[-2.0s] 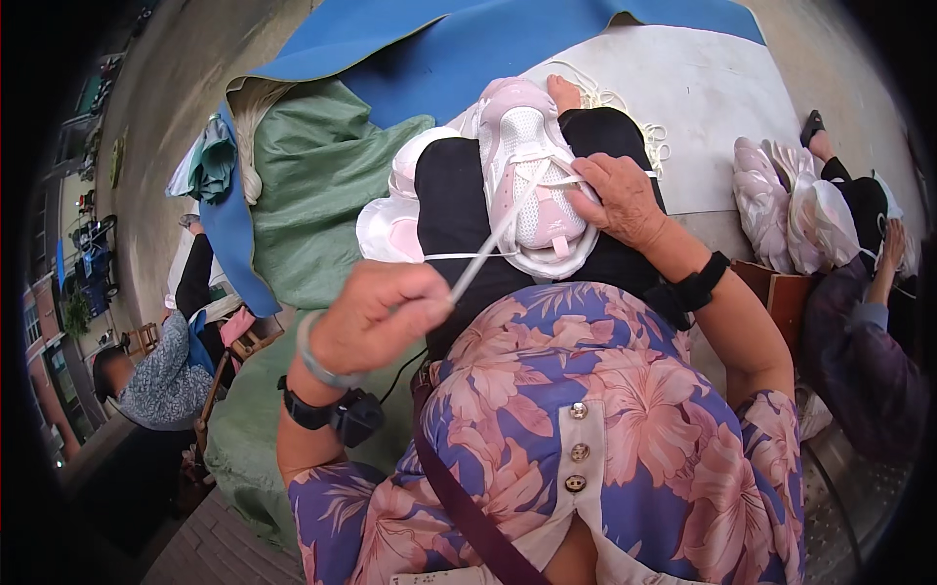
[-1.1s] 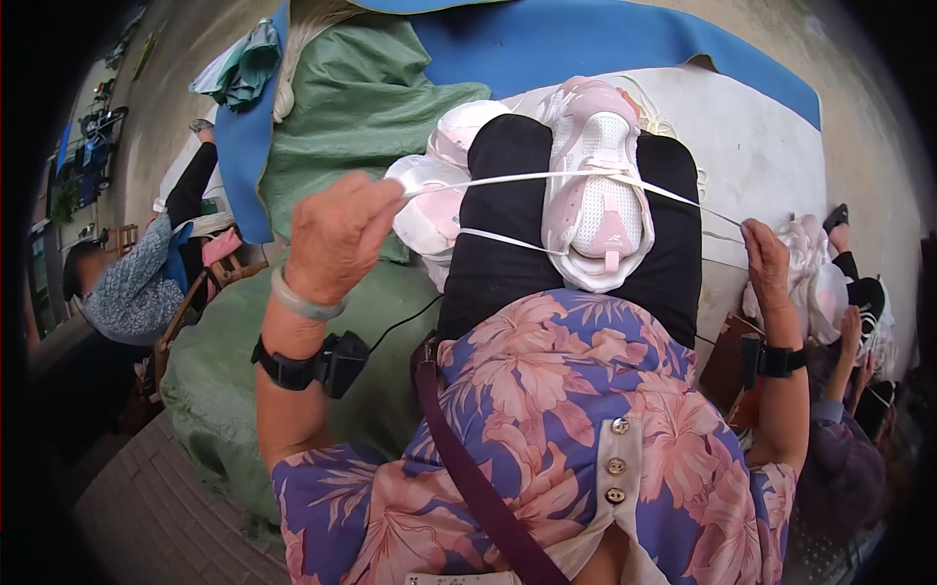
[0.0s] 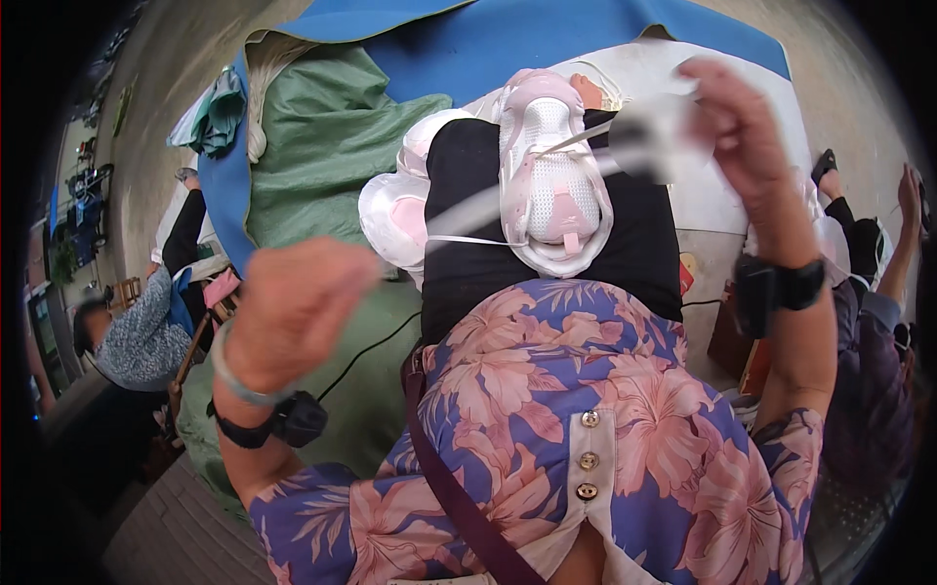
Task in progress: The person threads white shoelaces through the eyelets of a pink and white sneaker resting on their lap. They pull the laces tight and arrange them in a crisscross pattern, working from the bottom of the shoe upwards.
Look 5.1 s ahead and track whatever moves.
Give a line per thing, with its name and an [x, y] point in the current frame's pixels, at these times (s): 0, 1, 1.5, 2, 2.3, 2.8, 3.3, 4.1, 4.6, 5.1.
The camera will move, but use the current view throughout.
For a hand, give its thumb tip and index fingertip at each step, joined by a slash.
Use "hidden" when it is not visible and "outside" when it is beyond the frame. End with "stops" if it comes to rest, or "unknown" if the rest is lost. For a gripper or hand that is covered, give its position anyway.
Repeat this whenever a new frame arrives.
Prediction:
white shoelace: [571, 146] [546, 145] [534, 157] [546, 153] [543, 152] [542, 160] [543, 160] [548, 158] [541, 146] [543, 145]
left hand: [361, 277]/[371, 263] [158, 266]/[156, 265] [487, 204]/[485, 221] [490, 123]/[499, 126] [488, 162]/[493, 171] [500, 165]/[499, 158] [504, 154]/[504, 140] [525, 159]/[522, 150] [535, 188]/[517, 146] [515, 173]/[510, 172]
right hand: [711, 82]/[683, 69] [879, 200]/[880, 203] [607, 188]/[601, 198] [586, 151]/[582, 152] [583, 157]/[580, 159] [576, 170]/[576, 162] [567, 199]/[593, 181] [570, 195]/[594, 176] [558, 173]/[559, 168] [524, 174]/[532, 165]

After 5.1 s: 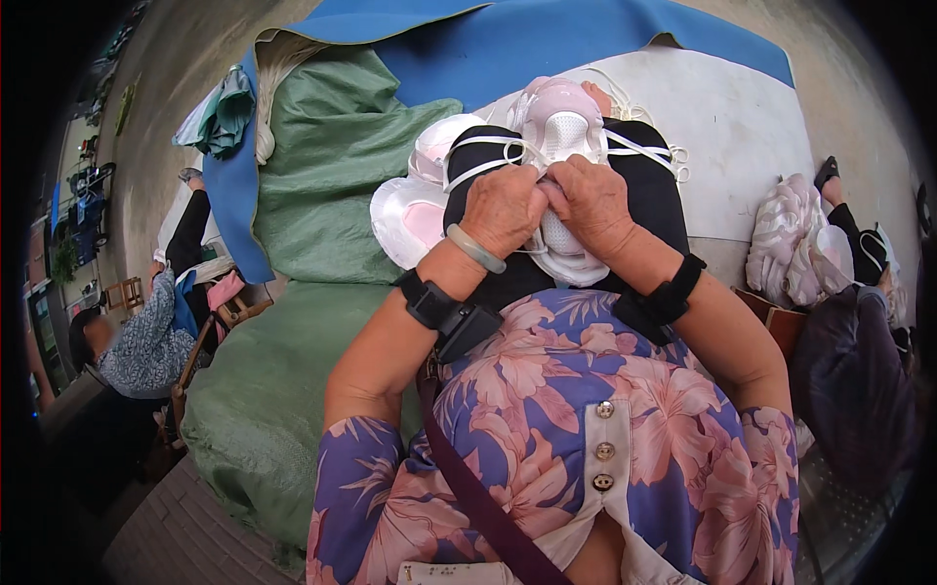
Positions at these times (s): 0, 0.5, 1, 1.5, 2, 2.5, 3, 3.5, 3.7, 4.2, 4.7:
white shoelace: [565, 161] [558, 163] [557, 167] [561, 172] [554, 174] [559, 172] [579, 160] [577, 164] [578, 167] [539, 176] [564, 173]
left hand: [537, 188]/[532, 187] [533, 180]/[524, 182] [486, 140]/[474, 141] [455, 119]/[454, 98] [505, 161]/[509, 152] [525, 173]/[536, 158] [563, 181]/[562, 172] [570, 187]/[568, 174] [563, 183]/[560, 178] [294, 296]/[289, 295] [540, 211]/[549, 170]
right hand: [545, 189]/[554, 180] [591, 205]/[588, 204] [698, 275]/[698, 270] [623, 223]/[620, 190] [733, 248]/[732, 243] [625, 234]/[640, 180] [586, 201]/[591, 163] [590, 198]/[582, 172] [592, 200]/[588, 157] [579, 189]/[611, 137] [587, 153]/[588, 140]

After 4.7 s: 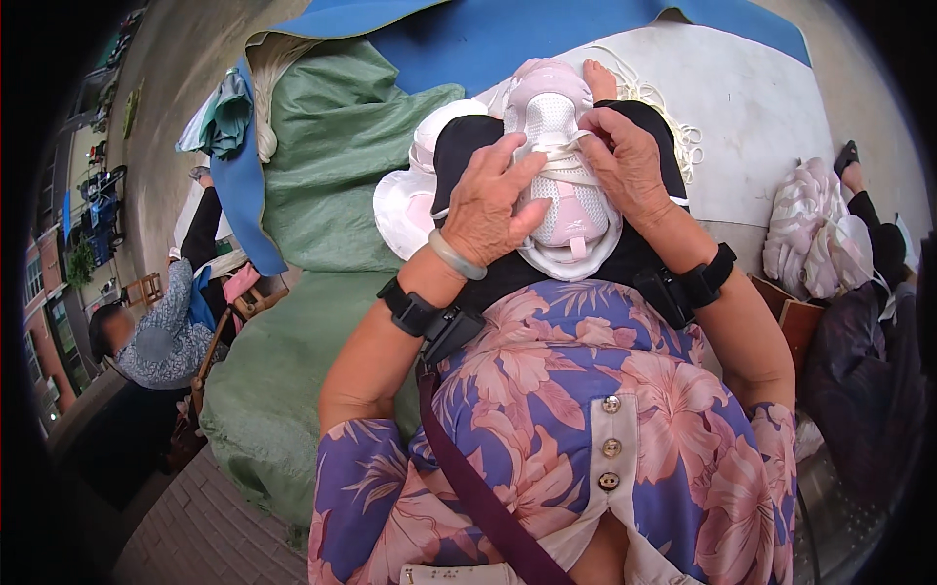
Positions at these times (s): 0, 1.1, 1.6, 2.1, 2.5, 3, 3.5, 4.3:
left hand: [536, 201]/[544, 158] [508, 186]/[501, 183] [450, 260]/[454, 255] [456, 158]/[466, 155] [443, 196]/[440, 192] [615, 376]/[609, 358] [516, 335]/[527, 327] [267, 266]/[263, 258]
right hand: [585, 139]/[586, 126] [597, 146]/[598, 138] [597, 178]/[598, 165] [642, 169]/[648, 166] [629, 182]/[639, 177] [573, 185]/[568, 176] [564, 120]/[564, 115] [825, 256]/[826, 243]

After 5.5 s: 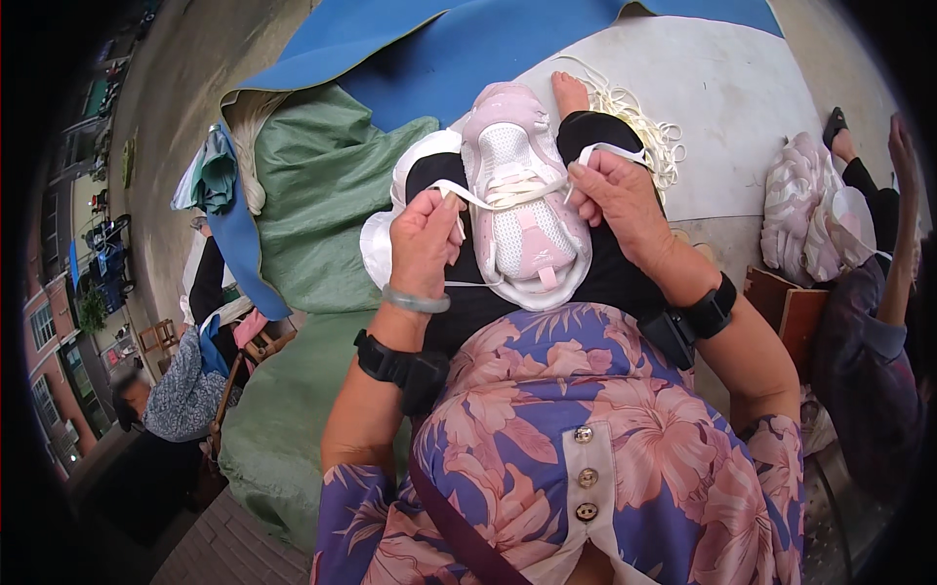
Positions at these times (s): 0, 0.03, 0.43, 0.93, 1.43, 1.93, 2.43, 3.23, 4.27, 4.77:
pink and white sneaker: [521, 195] [521, 195] [521, 195] [528, 194] [525, 197] [517, 196] [523, 198] [505, 213] stops
white shoelace: [517, 190] [517, 191] [520, 190] [523, 189] [523, 191] [523, 191] [528, 185] [525, 190] [510, 198] [530, 174]
left hand: [458, 196]/[463, 208] [458, 199]/[463, 209] [467, 218]/[462, 212] [477, 207]/[472, 192] [490, 199]/[480, 190] [513, 237]/[491, 200] [503, 221]/[506, 204] [459, 197]/[458, 169] [457, 194]/[465, 183] [520, 201]/[521, 192]
right hand: [573, 166]/[578, 188] [572, 171]/[577, 191] [570, 193]/[581, 196] [560, 195]/[570, 185] [579, 195]/[587, 184] [523, 231]/[518, 221] [516, 220]/[518, 211] [680, 239]/[675, 218] [731, 233]/[728, 221] [534, 246]/[536, 192]

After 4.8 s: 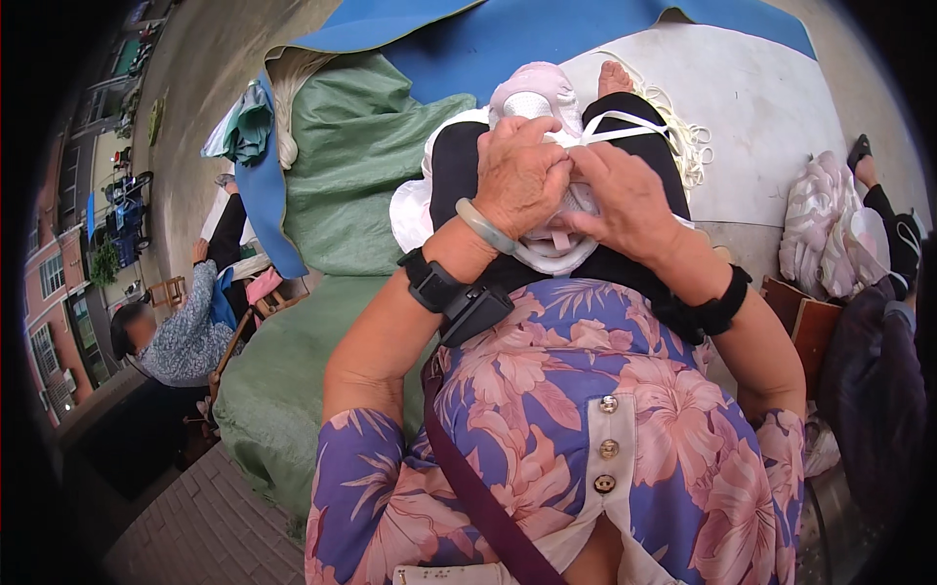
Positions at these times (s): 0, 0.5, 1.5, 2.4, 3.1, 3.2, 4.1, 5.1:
white shoelace: [574, 142] [572, 150] [549, 170] [557, 168] [549, 173] [550, 170] [534, 165] [510, 163]
left hand: [561, 166]/[562, 159] [565, 180]/[560, 168] [355, 260]/[350, 256] [530, 185]/[524, 172] [467, 210]/[452, 220] [470, 208]/[453, 220] [564, 304]/[588, 297] [328, 248]/[358, 217]
right hand: [571, 211]/[578, 158] [585, 187]/[581, 164] [595, 181]/[601, 150] [584, 150]/[592, 170] [627, 191]/[635, 190] [650, 177]/[657, 178] [574, 187]/[571, 178] unknown

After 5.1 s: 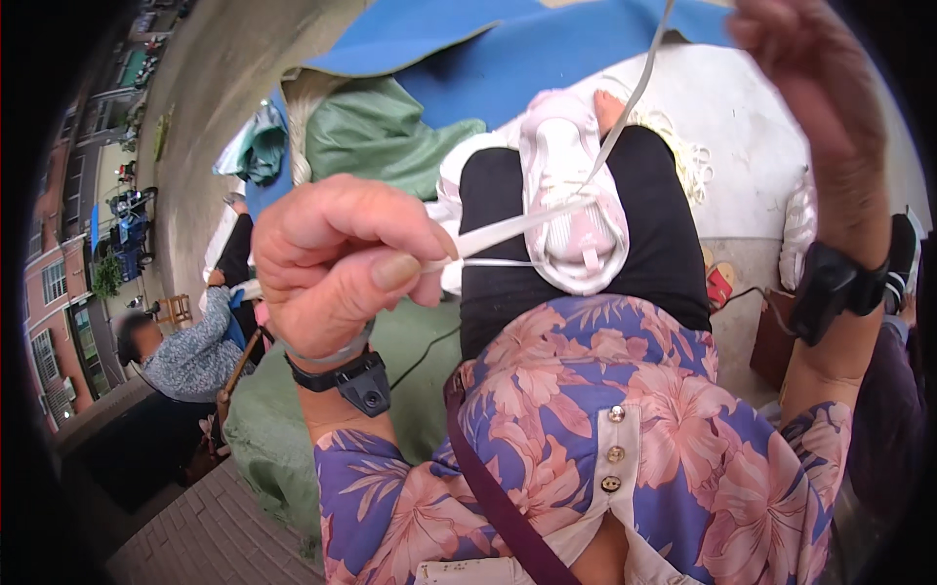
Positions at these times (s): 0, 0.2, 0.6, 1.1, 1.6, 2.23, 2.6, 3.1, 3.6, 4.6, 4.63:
pink and white sneaker: [572, 192] [572, 192] [572, 192] [572, 192] [572, 192] [572, 192] [572, 192] [568, 154] [585, 156] [546, 172] [547, 173]
white shoelace: [568, 197] [585, 178] [563, 169] [621, 89] [553, 192] [561, 190] [578, 175] stops
left hand: [397, 264]/[425, 237] [411, 163]/[429, 116] outside outside [235, 32]/[252, 46] [265, 154]/[271, 161] [549, 194]/[546, 191] [558, 217]/[553, 213] [562, 219]/[558, 212] [568, 207]/[570, 198] [569, 207]/[570, 198]

